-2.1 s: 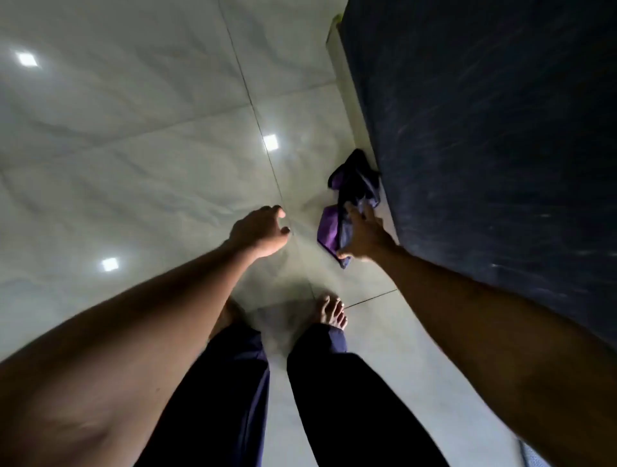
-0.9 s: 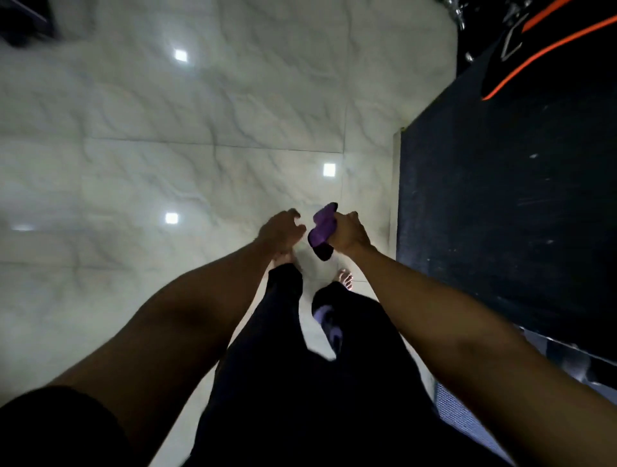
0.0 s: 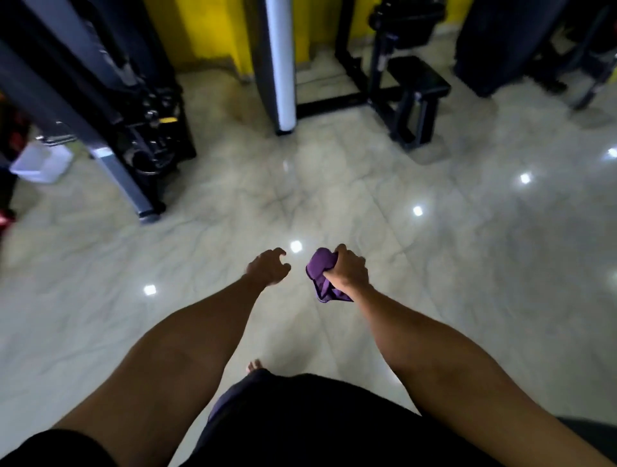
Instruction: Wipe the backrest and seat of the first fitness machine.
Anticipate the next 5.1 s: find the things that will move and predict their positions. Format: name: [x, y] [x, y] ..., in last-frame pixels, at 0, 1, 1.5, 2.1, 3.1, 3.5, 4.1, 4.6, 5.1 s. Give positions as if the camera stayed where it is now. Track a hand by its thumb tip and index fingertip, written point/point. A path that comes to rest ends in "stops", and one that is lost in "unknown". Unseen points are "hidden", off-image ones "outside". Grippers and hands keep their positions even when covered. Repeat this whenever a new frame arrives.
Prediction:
purple and black towel: [324, 274] [151, 180] [142, 118] [142, 76] [108, 32] [87, 25] outside outside outside
left hand: [282, 264]/[278, 253] [112, 184]/[107, 179] [126, 137]/[124, 137] [128, 93]/[129, 93] [113, 50]/[108, 57] [91, 41]/[89, 47] outside outside outside
right hand: [322, 268]/[331, 258] [134, 158]/[149, 157] [148, 127]/[148, 108] [142, 79]/[148, 70] [117, 37]/[111, 31] [97, 30]/[84, 30] outside outside outside

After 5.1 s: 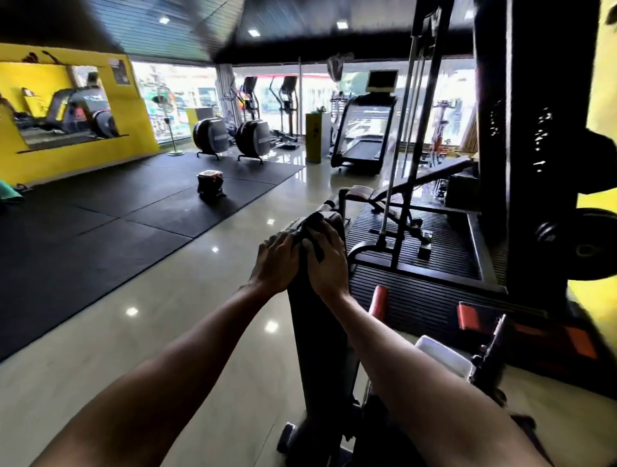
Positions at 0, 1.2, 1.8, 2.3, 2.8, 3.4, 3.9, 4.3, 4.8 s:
purple and black towel: [319, 226] [322, 213] [345, 233] [354, 243] [348, 230] [335, 215] [334, 222] [343, 221] [343, 221]
left hand: [297, 243]/[299, 232] [314, 229]/[315, 217] stops
right hand: [306, 241]/[307, 231] [321, 224]/[317, 218] [347, 231]/[346, 234] [335, 259]/[351, 241] [343, 221]/[347, 226] [326, 219]/[334, 208] [326, 220]/[332, 212] [346, 213]/[337, 220] [337, 223]/[343, 220]

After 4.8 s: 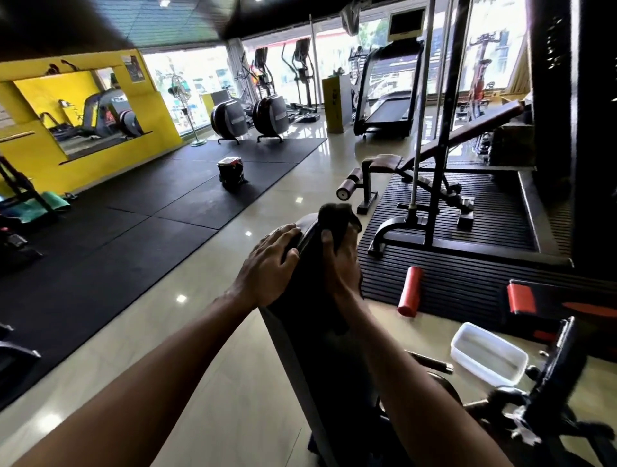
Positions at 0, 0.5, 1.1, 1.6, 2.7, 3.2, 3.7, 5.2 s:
purple and black towel: [336, 224] [339, 233] [321, 260] [299, 296] hidden [324, 325] [335, 321] [356, 276]
right hand: [326, 231]/[338, 222] [327, 229]/[347, 228] [310, 265]/[333, 244] [285, 290]/[327, 258] unknown

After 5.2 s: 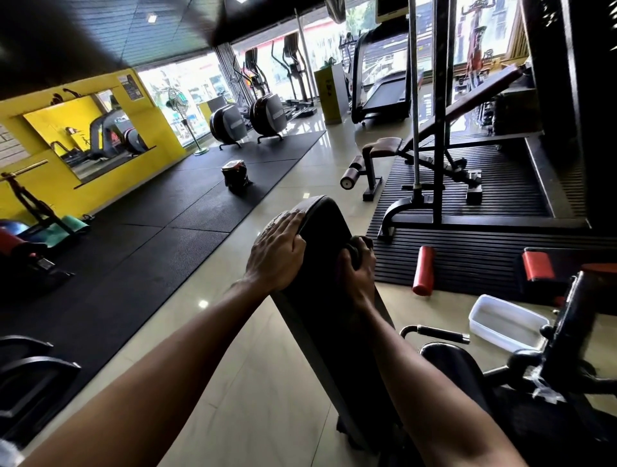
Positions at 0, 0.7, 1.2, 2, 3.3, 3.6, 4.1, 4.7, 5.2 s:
purple and black towel: [357, 252] [352, 226] [357, 245] [357, 235] [357, 270] [352, 306] [335, 316] [342, 336] [325, 334]
left hand: [297, 236]/[299, 210] [297, 236]/[299, 210] [297, 236]/[300, 209] [297, 236]/[301, 210] [300, 238]/[300, 207] [302, 240]/[300, 207] [307, 254]/[308, 214] [313, 304]/[308, 286] [325, 297]/[331, 271]
right hand: [342, 250]/[354, 237] [333, 219]/[343, 206] [343, 243]/[353, 229] [347, 227]/[347, 227] [344, 267]/[348, 258] [339, 312]/[346, 296] [315, 328]/[332, 308] [326, 343]/[341, 324] [296, 346]/[341, 324]

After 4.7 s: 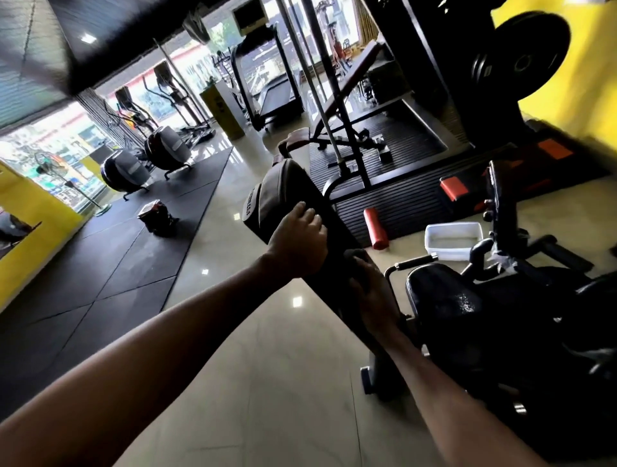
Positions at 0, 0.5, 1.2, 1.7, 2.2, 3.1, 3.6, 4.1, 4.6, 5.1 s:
purple and black towel: [356, 267] [340, 273] [367, 266] [363, 259] [355, 256] [351, 222] [352, 220] [346, 217] [343, 218] [354, 230]
left hand: [324, 243]/[309, 237] [331, 233]/[323, 216] [332, 229]/[323, 212] [331, 230]/[317, 216] [339, 223]/[329, 202] [344, 228]/[338, 206] [346, 229]/[340, 208] [343, 213]/[331, 204] stops
right hand: [346, 277]/[349, 260] [319, 297]/[350, 258] [352, 266]/[356, 248] [350, 264]/[355, 247] [346, 263]/[352, 242] [341, 226]/[343, 213] [344, 227]/[344, 215] [341, 215]/[335, 211] [341, 210]/[333, 214] [347, 225]/[345, 224]

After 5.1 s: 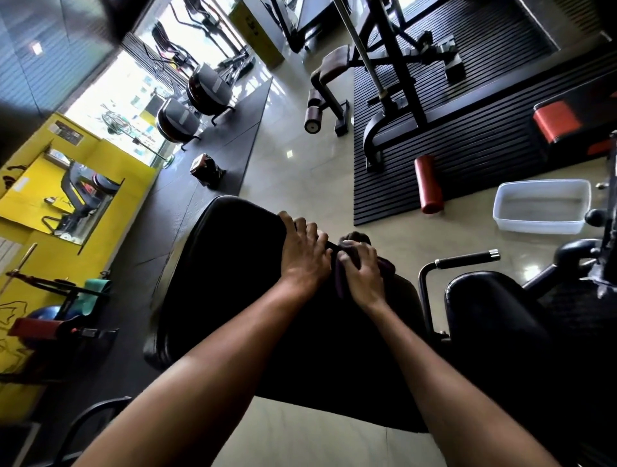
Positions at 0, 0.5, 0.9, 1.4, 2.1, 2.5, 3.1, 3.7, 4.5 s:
purple and black towel: [352, 258] [366, 262] [377, 284] [380, 311] [368, 343] [392, 372] [363, 396] [370, 416] [375, 411]
left hand: [330, 243]/[314, 228] [331, 244]/[315, 229] [330, 246]/[315, 231] [340, 287]/[341, 254] [347, 341]/[343, 299] [342, 410]/[353, 334] [343, 408]/[354, 335] stops
right hand: [340, 254]/[341, 247] [351, 263]/[354, 251] [363, 277]/[368, 265] [369, 306]/[375, 292] [354, 348]/[357, 327] [374, 361]/[377, 345] [356, 387]/[364, 361] [360, 394]/[377, 386] [381, 385]/[396, 383]

